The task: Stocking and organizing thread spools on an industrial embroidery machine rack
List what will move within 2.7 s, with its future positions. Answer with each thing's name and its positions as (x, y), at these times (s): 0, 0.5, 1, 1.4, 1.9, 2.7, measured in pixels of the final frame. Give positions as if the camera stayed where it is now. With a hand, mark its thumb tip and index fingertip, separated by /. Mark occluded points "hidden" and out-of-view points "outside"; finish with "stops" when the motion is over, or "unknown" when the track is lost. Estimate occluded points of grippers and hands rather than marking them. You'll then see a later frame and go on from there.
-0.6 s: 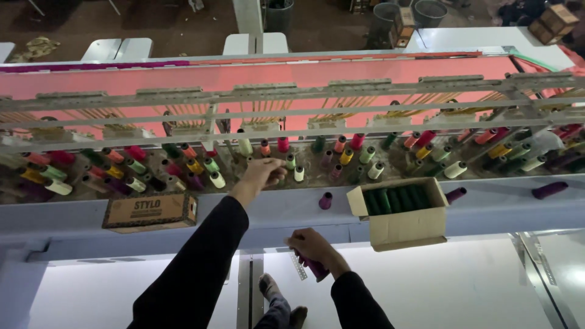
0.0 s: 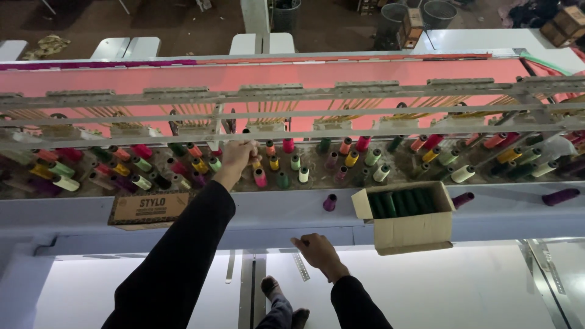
purple thread spool: (320, 266) (322, 264) (315, 246) (310, 245) (309, 227) (308, 206)
left hand: (255, 142)/(256, 152) (253, 137)/(257, 148) (299, 208)/(289, 229) (293, 213)/(282, 221) (283, 226)/(284, 226) (280, 241)/(280, 220)
right hand: (292, 239)/(308, 255) (293, 248)/(308, 242) (293, 226)/(293, 228) (290, 230)/(287, 232) (293, 235)/(289, 242) (309, 209)/(310, 201)

